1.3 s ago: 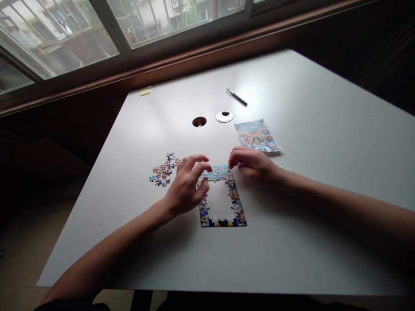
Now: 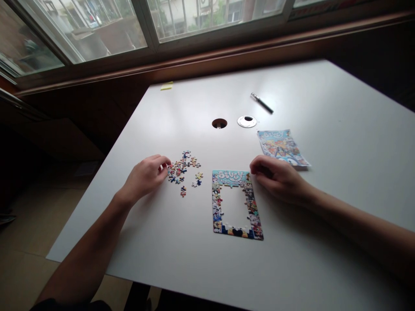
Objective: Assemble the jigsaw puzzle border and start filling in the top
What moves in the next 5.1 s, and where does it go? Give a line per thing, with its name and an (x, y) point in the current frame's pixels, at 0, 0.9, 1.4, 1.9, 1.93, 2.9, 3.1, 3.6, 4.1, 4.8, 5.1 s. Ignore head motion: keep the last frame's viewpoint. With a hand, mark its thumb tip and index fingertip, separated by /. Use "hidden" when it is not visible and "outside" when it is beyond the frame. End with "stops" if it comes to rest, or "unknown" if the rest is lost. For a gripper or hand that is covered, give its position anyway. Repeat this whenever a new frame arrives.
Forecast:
left hand: (168, 168)/(172, 167) (169, 172)/(173, 173) (167, 175)/(171, 173) (166, 175)/(168, 173) (166, 175)/(168, 174) (171, 169)/(174, 171) (173, 167)/(177, 167) (175, 168)/(179, 167) (175, 169)/(181, 167) (177, 172)/(177, 171) (176, 172)/(178, 171)

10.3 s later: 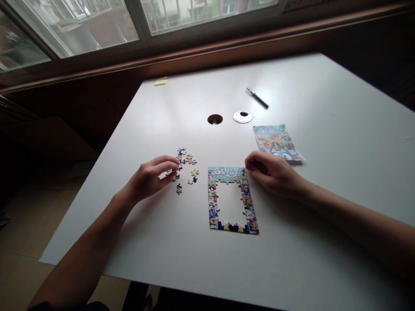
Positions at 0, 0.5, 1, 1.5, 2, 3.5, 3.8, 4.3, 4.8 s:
left hand: (176, 173)/(179, 173) (178, 176)/(174, 175) (175, 173)/(180, 172) (178, 178)/(177, 173) (175, 173)/(181, 171) (179, 179)/(179, 174) (180, 181)/(177, 176) (180, 182)/(176, 176) (177, 175)/(180, 174)

